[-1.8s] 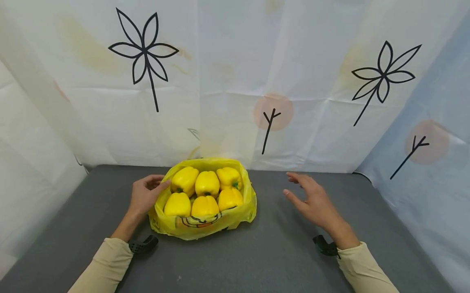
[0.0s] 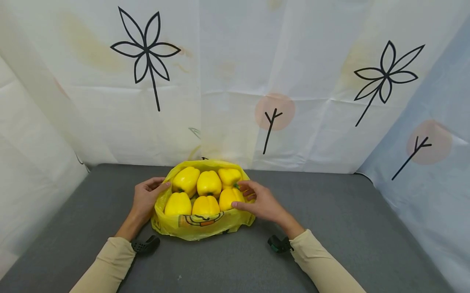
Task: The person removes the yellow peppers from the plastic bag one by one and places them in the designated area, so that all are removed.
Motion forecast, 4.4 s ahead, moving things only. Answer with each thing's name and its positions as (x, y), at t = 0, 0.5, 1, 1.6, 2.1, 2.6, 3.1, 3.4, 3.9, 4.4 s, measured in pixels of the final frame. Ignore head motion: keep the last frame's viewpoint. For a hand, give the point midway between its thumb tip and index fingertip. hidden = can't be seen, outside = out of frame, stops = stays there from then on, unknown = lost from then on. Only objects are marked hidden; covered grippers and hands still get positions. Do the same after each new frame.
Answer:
yellow bell pepper: (231, 199) (232, 201) (232, 202) (233, 202) (237, 190) (256, 174) (271, 175) (273, 179) stops
right hand: (234, 194) (232, 200) (232, 201) (232, 202) (238, 190) (259, 176) (272, 173) (275, 176) stops

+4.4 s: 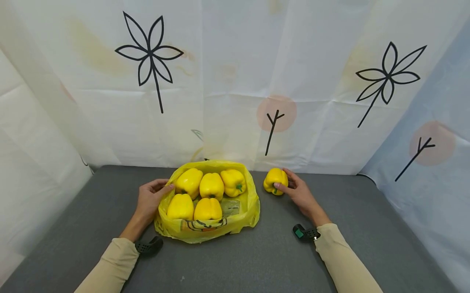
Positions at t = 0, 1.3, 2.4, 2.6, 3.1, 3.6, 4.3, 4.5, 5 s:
right hand: (279, 176) (277, 174) (263, 172) (253, 178) (228, 193) (213, 203) (210, 207) (209, 209) (209, 214)

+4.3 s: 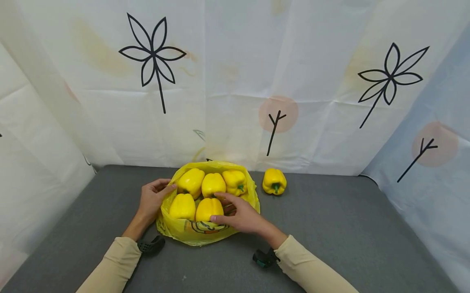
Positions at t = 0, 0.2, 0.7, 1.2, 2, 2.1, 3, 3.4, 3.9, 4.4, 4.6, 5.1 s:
yellow bell pepper: (209, 210) (210, 212) (210, 214) (213, 212) (229, 198) (234, 196) (270, 179) (287, 172) (301, 171) (301, 179) (301, 181) (299, 183)
right hand: (211, 207) (211, 209) (211, 213) (214, 210) (232, 196) (237, 193) (275, 176) (292, 169) (307, 168) (307, 175) (306, 176) (303, 178)

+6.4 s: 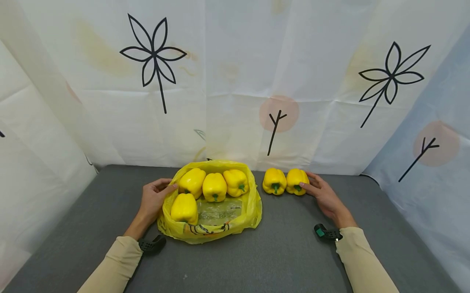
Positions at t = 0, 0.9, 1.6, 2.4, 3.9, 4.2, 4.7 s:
right hand: (302, 177) (301, 176) (305, 173) (304, 170) (243, 183) (229, 187) (207, 196)

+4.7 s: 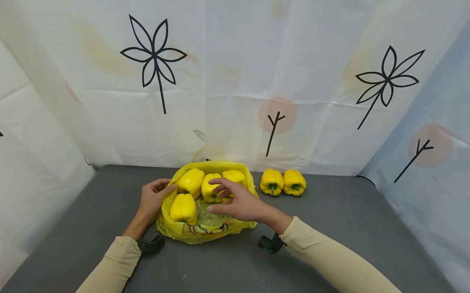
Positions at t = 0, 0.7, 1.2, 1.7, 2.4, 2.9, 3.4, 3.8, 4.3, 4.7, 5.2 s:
yellow bell pepper: (183, 209) (183, 209) (183, 209) (183, 209) (184, 210) (190, 205) (205, 201) (222, 199) (243, 193) (264, 188) (285, 183)
right hand: (206, 196) (189, 203) (183, 203) (179, 204) (179, 204) (187, 198) (201, 194) (219, 193) (243, 188) (264, 183) (286, 178)

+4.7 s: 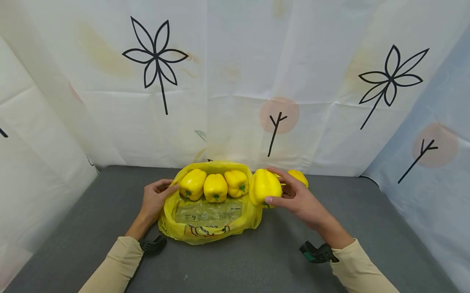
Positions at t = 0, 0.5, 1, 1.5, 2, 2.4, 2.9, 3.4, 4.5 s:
yellow bell pepper: (265, 188) (286, 184) (305, 179) (316, 176) (322, 176) (323, 179) (320, 183) stops
right hand: (265, 184) (288, 178) (306, 172) (318, 168) (326, 168) (326, 172) (321, 176) stops

